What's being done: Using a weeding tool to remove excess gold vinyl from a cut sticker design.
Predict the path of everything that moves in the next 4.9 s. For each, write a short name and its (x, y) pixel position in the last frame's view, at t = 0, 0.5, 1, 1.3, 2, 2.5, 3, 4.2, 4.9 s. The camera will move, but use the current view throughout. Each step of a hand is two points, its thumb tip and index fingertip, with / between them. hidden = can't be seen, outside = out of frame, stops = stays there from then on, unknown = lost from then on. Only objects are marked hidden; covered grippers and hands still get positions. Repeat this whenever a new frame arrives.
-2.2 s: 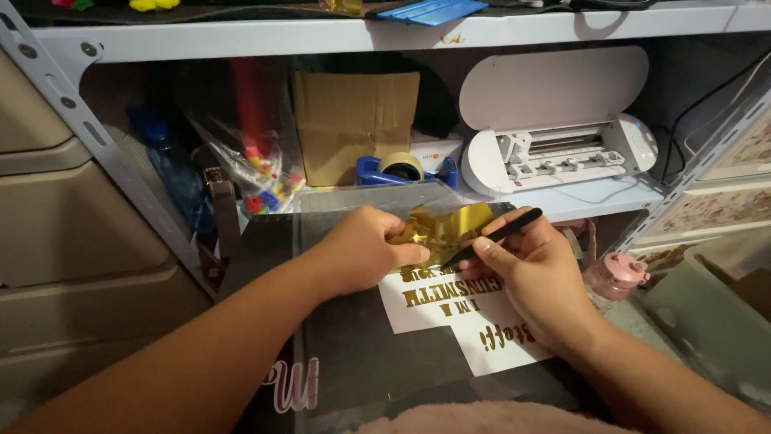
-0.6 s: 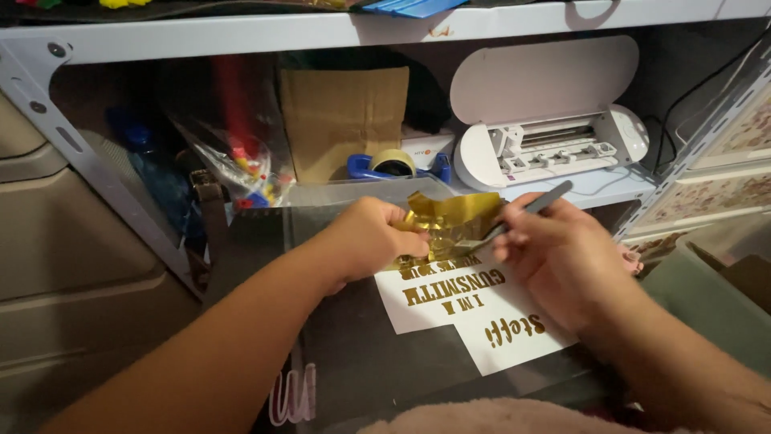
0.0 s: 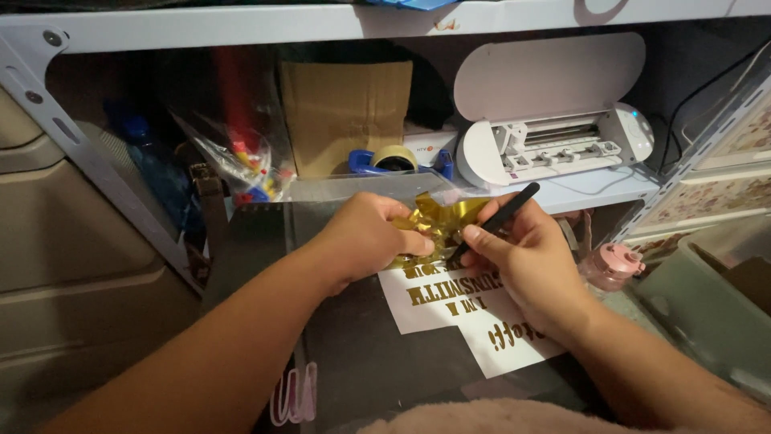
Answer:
black weeding tweezers: (494, 222) (492, 223) (493, 224) (495, 223) (499, 221) (500, 222) (541, 215) (503, 238) (508, 239)
left hand: (436, 247)/(406, 213) (432, 251)/(406, 214) (434, 249)/(404, 211) (434, 247)/(408, 212) (435, 248)/(426, 233) (436, 247)/(429, 232) (436, 246)/(430, 241) stops
right hand: (468, 230)/(485, 222) (467, 232)/(480, 224) (468, 232)/(482, 224) (468, 231)/(484, 222) (475, 226)/(490, 216) (472, 227)/(491, 218) (513, 219)/(525, 218) (478, 238)/(498, 235) (483, 235)/(501, 238)

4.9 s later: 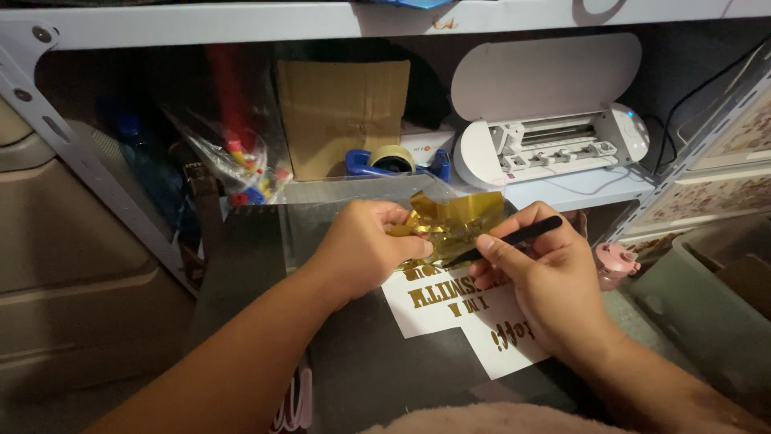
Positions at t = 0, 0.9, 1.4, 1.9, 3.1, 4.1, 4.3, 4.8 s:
black weeding tweezers: (506, 241) (513, 242) (506, 243) (503, 244) (494, 253) (487, 265) (488, 264) (474, 293)
left hand: (430, 249)/(424, 245) (429, 249)/(426, 239) (429, 248)/(428, 241) (427, 247)/(426, 244) (431, 246)/(416, 227) (431, 248)/(400, 212) (432, 246)/(401, 212) (429, 247)/(420, 238)
right hand: (481, 237)/(499, 240) (488, 236)/(507, 242) (481, 238)/(499, 241) (477, 239)/(498, 241) (465, 245)/(502, 258) (457, 257)/(486, 268) (457, 255)/(488, 268) (444, 289)/(449, 303)

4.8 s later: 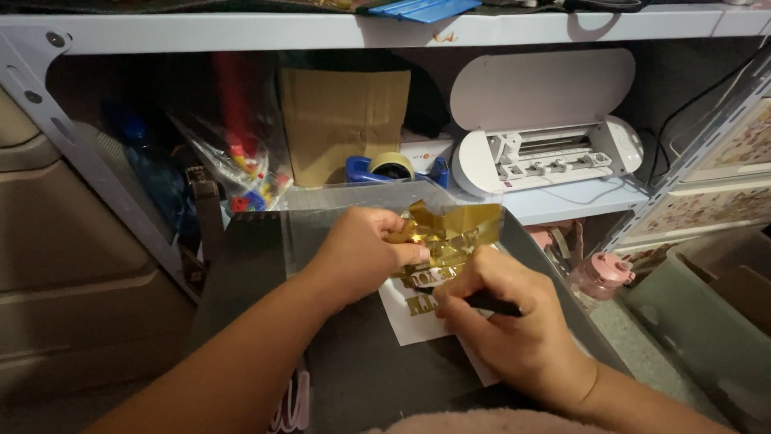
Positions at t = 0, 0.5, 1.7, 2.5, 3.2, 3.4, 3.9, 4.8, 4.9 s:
black weeding tweezers: (472, 300) (470, 308) (478, 300) (470, 310) (470, 310) (469, 310) (476, 300) (520, 290) (520, 292)
left hand: (429, 254)/(420, 245) (429, 256)/(417, 237) (430, 257)/(417, 243) (429, 256)/(410, 228) (426, 254)/(406, 223) (425, 252)/(401, 221) (425, 249)/(400, 219) (430, 246)/(427, 245) (430, 246)/(428, 246)
right hand: (443, 295)/(448, 309) (442, 297)/(456, 318) (443, 289)/(464, 308) (443, 297)/(457, 316) (443, 299)/(459, 317) (443, 300)/(458, 318) (448, 290)/(465, 313) (489, 278)/(516, 296) (489, 282)/(516, 300)

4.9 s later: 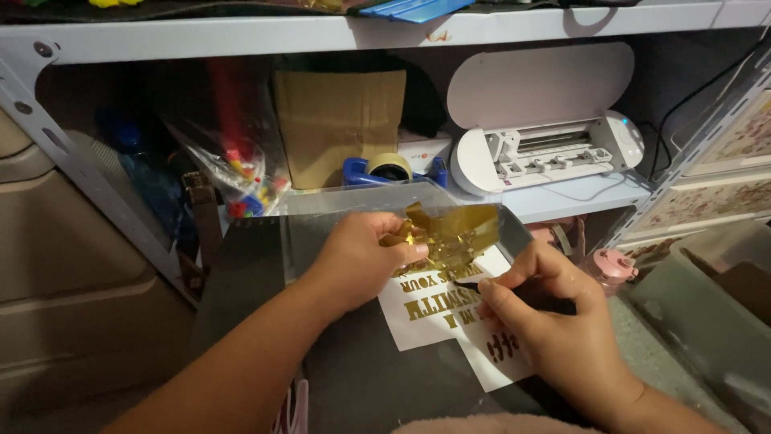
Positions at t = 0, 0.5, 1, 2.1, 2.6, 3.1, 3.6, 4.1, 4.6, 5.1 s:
black weeding tweezers: (516, 293) (512, 299) (513, 295) (516, 294) (516, 292) (516, 294) (512, 301) (504, 304) (502, 304) (524, 297)
left hand: (424, 249)/(423, 248) (425, 250)/(420, 247) (412, 266)/(427, 190) (437, 270)/(437, 267) (436, 260)/(429, 266) (438, 258)/(433, 261) (436, 259)/(432, 260) (437, 257)/(431, 259) (435, 254)/(429, 257) (432, 253)/(428, 240)
right hand: (485, 284)/(512, 301) (480, 291)/(508, 306) (480, 288)/(505, 303) (485, 286)/(505, 304) (483, 282)/(507, 301) (485, 282)/(510, 300) (484, 289)/(502, 309) (480, 300)/(485, 313) (476, 296)/(494, 311) (497, 284)/(512, 305)

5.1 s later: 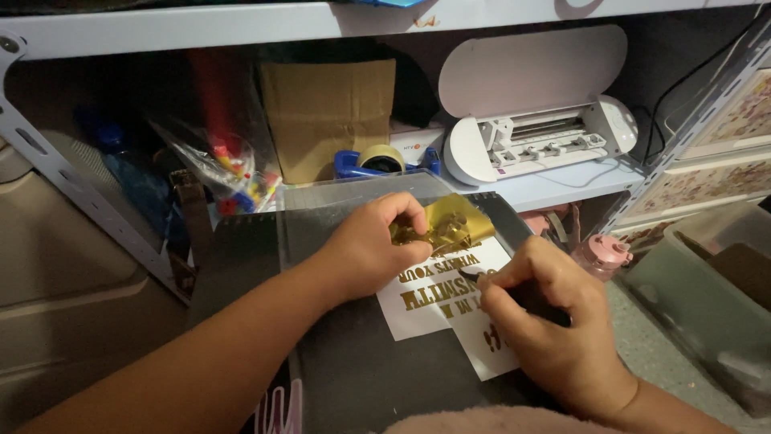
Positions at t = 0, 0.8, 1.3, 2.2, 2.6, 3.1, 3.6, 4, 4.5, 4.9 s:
black weeding tweezers: (518, 294) (530, 269) (543, 274) (536, 275) (536, 275) (532, 272) (514, 256) (543, 176) (534, 223) (510, 245)
excess gold vinyl: (448, 224) (448, 226) (438, 229) (433, 219) (436, 216) (436, 213) (434, 211) (410, 194) (387, 228) (377, 265)
white gold-lettered sticker sheet with clear mat: (455, 299) (455, 299) (455, 299) (455, 299) (455, 299) (455, 299) (455, 299) (455, 255) (457, 280) (452, 294)
left hand: (423, 250)/(419, 237) (431, 248)/(438, 233) (429, 242)/(434, 229) (424, 239)/(403, 221) (392, 264)/(424, 219) (399, 233)/(415, 202) (400, 233)/(385, 160) (392, 215)/(385, 196) (405, 271)/(398, 268) (407, 293)/(403, 287)
right hand: (490, 281)/(505, 303) (527, 257)/(544, 267) (515, 268)/(539, 270) (511, 275)/(529, 264) (512, 275)/(527, 265) (513, 274)/(524, 262) (494, 246)/(496, 257) (588, 157)/(532, 169) (579, 206)/(536, 215) (543, 237)/(494, 226)

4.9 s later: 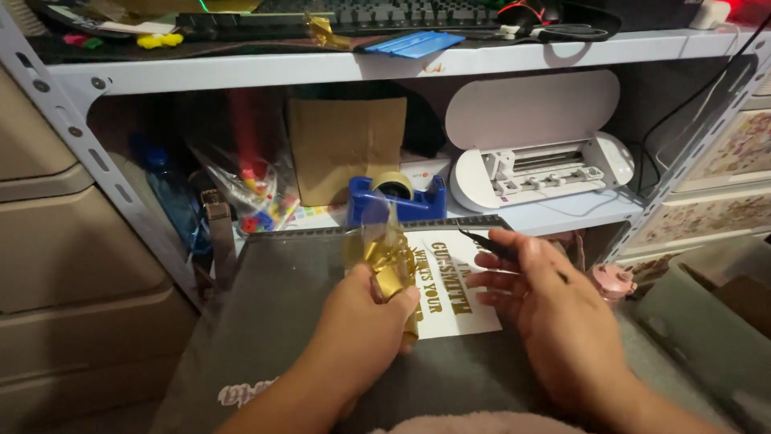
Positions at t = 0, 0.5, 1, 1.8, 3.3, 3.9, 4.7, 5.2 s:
black weeding tweezers: (504, 251) (435, 277) (513, 245) (530, 245) (482, 297) (474, 309) (469, 316) (470, 315)
white gold-lettered sticker sheet with clear mat: (452, 283) (454, 254) (453, 269) (445, 262) stops
left hand: (414, 289)/(411, 286) (442, 284)/(345, 192) (402, 299)/(420, 256) (383, 296)/(411, 267) (410, 291)/(391, 292) (408, 289)/(391, 291) (401, 291)/(386, 293) (401, 291)/(385, 295)
right hand: (530, 243)/(491, 235) (455, 281)/(413, 259) (536, 244)/(519, 241) (513, 235)/(530, 247) (479, 294)/(502, 301) (467, 306)/(494, 317) (460, 310)/(487, 323) (461, 312)/(488, 324)

